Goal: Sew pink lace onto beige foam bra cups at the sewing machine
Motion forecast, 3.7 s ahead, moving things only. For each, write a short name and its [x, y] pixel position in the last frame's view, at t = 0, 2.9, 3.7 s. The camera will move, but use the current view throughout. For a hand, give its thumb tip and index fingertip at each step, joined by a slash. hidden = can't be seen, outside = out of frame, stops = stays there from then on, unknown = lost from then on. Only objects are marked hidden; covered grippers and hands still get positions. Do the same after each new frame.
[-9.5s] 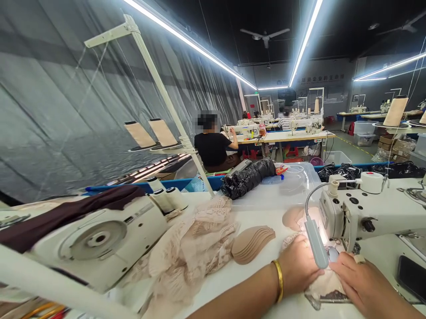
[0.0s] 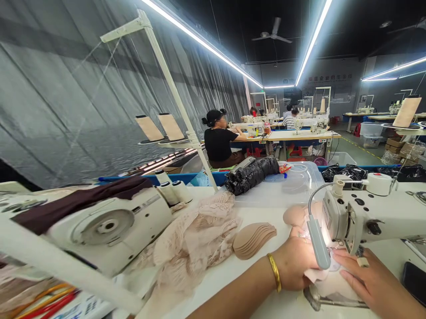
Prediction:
pink lace bra piece: [324, 270] [316, 227] [306, 228]
beige foam bra cup: [257, 238] [257, 238] [279, 250]
left hand: [314, 275]/[316, 274] [312, 219]/[314, 211] [272, 296]/[275, 292]
right hand: [343, 271]/[331, 255] [347, 272]/[334, 265] [348, 271]/[336, 261]

